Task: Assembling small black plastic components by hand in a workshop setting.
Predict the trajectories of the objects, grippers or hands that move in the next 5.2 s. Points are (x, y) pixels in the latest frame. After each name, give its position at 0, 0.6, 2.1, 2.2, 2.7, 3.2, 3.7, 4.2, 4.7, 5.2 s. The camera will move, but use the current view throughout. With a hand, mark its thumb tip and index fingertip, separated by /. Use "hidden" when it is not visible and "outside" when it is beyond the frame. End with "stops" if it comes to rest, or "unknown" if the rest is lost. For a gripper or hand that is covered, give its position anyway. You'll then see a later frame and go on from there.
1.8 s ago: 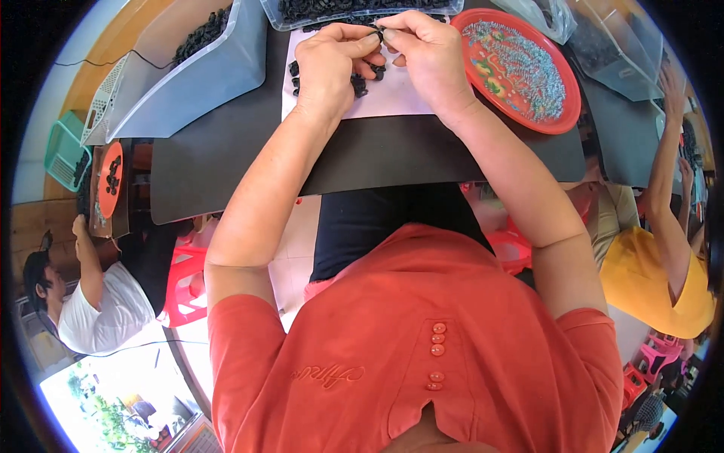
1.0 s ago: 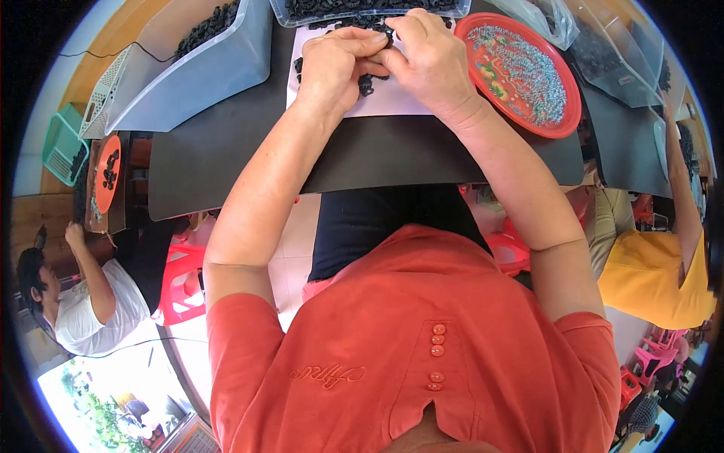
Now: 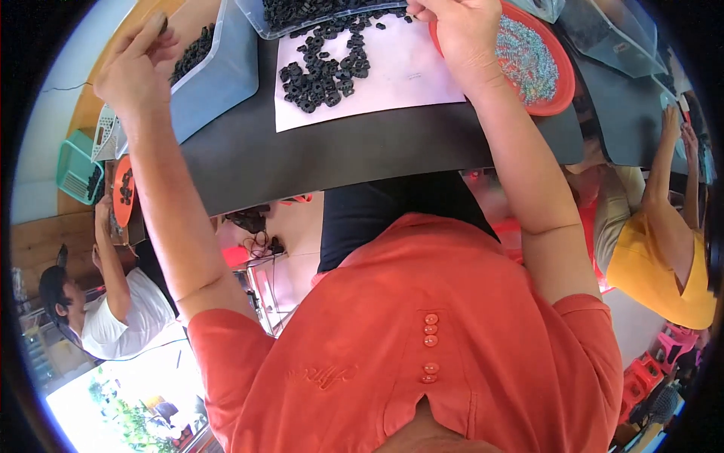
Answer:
black plastic ring part: hidden hidden hidden hidden (366, 24) (383, 24) (366, 21) (370, 22) (370, 38) (365, 39)
left hand: (171, 18)/(172, 11) (418, 81)/(413, 75) (329, 44)/(322, 35) (334, 47)/(329, 36) (356, 20)/(369, 22) (365, 18)/(381, 18) (353, 17)/(366, 17) (357, 22)/(366, 23) (367, 38)/(368, 36) (360, 40)/(364, 38)
right hand: outside outside (395, 11)/(392, 17) (396, 12)/(394, 19) (389, 20)/(386, 19) (392, 18)/(394, 17) (379, 22)/(371, 14) (378, 23)/(378, 28) (376, 32)/(383, 42) (370, 30)/(376, 40)

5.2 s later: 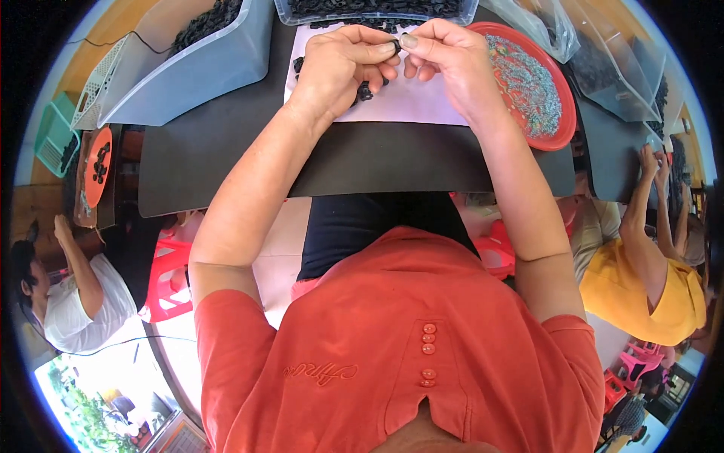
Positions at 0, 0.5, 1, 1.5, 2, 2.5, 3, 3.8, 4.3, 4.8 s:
black plastic ring part: (396, 45) (392, 44) (372, 23) (381, 29) (348, 17) (358, 27) (383, 36) (391, 41) stops
left hand: (390, 46)/(392, 44) (382, 40)/(385, 40) (361, 22)/(372, 18) (370, 30)/(378, 26) (341, 18)/(346, 16) (349, 23)/(355, 25) (376, 33)/(378, 32) (385, 41)/(389, 38) stops
right hand: (406, 38)/(407, 49) (408, 37)/(401, 37) (418, 34)/(416, 32) (416, 52)/(416, 45) (328, 66)/(322, 61) (348, 80)/(344, 76) (406, 25)/(401, 33) (405, 28)/(402, 39) (402, 35)/(398, 46) (403, 39)/(399, 48)

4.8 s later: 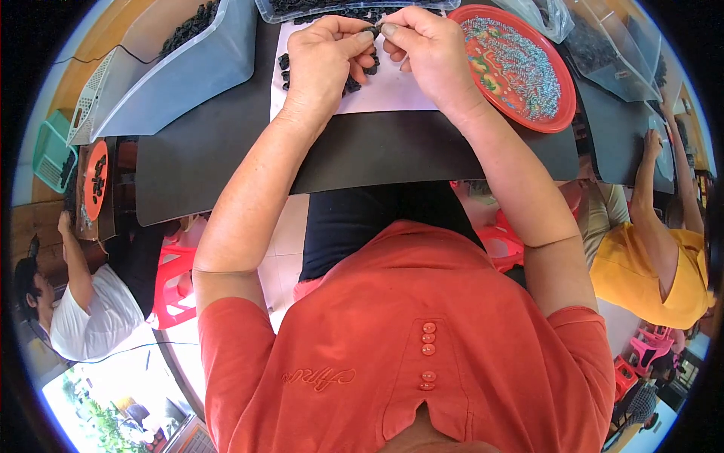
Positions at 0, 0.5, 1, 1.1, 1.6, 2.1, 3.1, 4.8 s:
black plastic ring part: (374, 32) (376, 36) (375, 36) (375, 37) (376, 39) (370, 30) outside hidden
left hand: (371, 33)/(371, 32) (374, 37)/(374, 37) (371, 40)/(372, 38) (371, 40)/(373, 39) (375, 41)/(374, 40) (367, 31)/(366, 31) outside (308, 36)/(305, 23)
right hand: (388, 27)/(385, 36) (390, 30)/(385, 35) (391, 35)/(384, 34) (391, 36)/(383, 37) (389, 37)/(387, 33) (371, 48)/(380, 30) (498, 52)/(502, 34) (422, 61)/(416, 55)

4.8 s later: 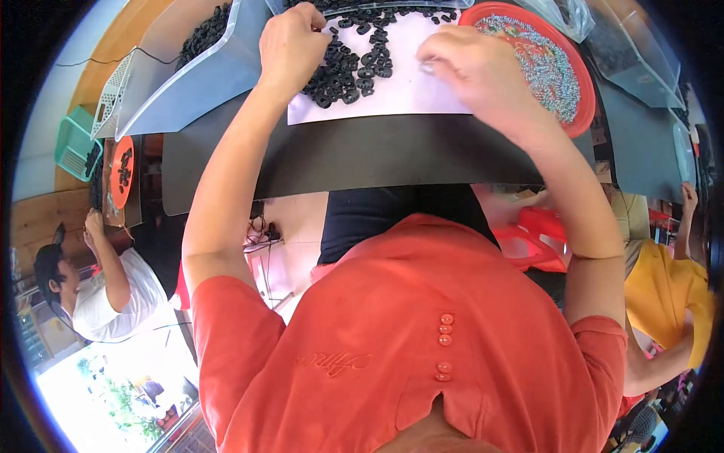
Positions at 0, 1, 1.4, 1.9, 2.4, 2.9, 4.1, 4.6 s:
tiny metal spring: hidden hidden hidden (524, 48) (481, 34) (426, 29) (428, 56) (419, 25)
left hand: (323, 37)/(319, 24) (351, 96)/(351, 84) (364, 77)/(367, 67) (470, 68)/(472, 63) (481, 43)/(476, 34) (419, 32)/(421, 34) (421, 52)/(421, 55) (400, 22)/(408, 32)
right hand: (433, 64)/(427, 57) (479, 48)/(473, 35) (507, 71)/(505, 62) (529, 51)/(529, 52) (489, 37)/(489, 34) (426, 25)/(424, 24) (445, 35)/(437, 14) (426, 32)/(425, 24)

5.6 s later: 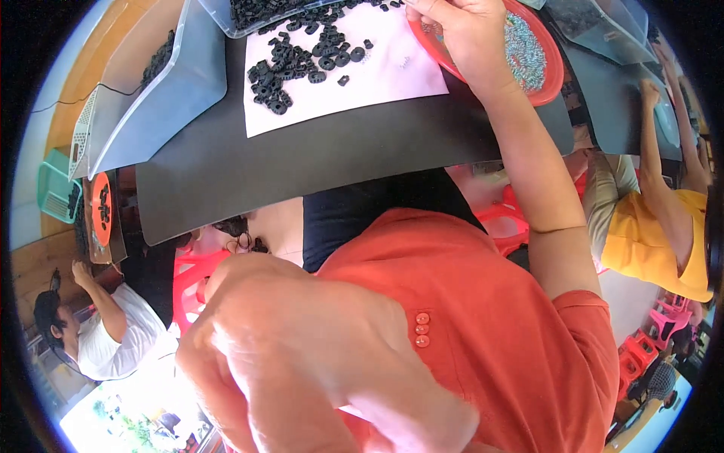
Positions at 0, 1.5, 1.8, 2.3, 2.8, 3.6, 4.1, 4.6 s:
black plastic ring part: hidden (370, 30) (374, 31) (340, 28) (320, 12) (306, 11) (333, 12) (339, 16)
left hand: outside (362, 31)/(364, 32) (363, 30)/(370, 32) (333, 23)/(342, 27) (306, 13)/(312, 17) (293, 12)/(306, 11) (321, 14)/(331, 10) (332, 17)/(336, 15)
right hand: outside (392, 17)/(388, 14) (389, 18)/(383, 14) (353, 40)/(343, 17) (353, 77)/(359, 66) (311, 60)/(313, 58) outside/(354, 5) (352, 4)/(349, 12)

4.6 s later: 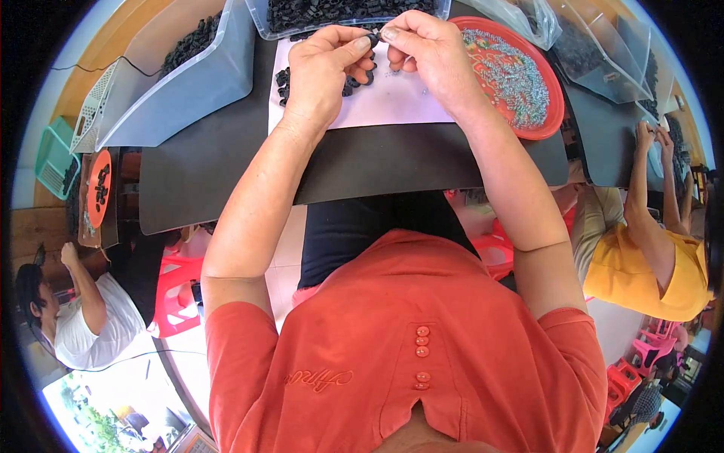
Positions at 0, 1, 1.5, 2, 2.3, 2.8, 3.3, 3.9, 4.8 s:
left hand: (366, 40)/(369, 38) (372, 53)/(372, 51) (373, 55)/(372, 53) (371, 54)/(371, 50) (371, 56)/(371, 54) (370, 51)/(370, 52) (372, 47)/(372, 46) (375, 47)/(374, 46) (376, 56)/(376, 56)
right hand: (387, 30)/(382, 38) (386, 42)/(378, 40) (384, 50)/(378, 49) (385, 44)/(378, 45) (384, 47)/(380, 46) (379, 53)/(376, 43) (388, 35)/(382, 35) (386, 36)/(377, 39) (387, 45)/(379, 45)

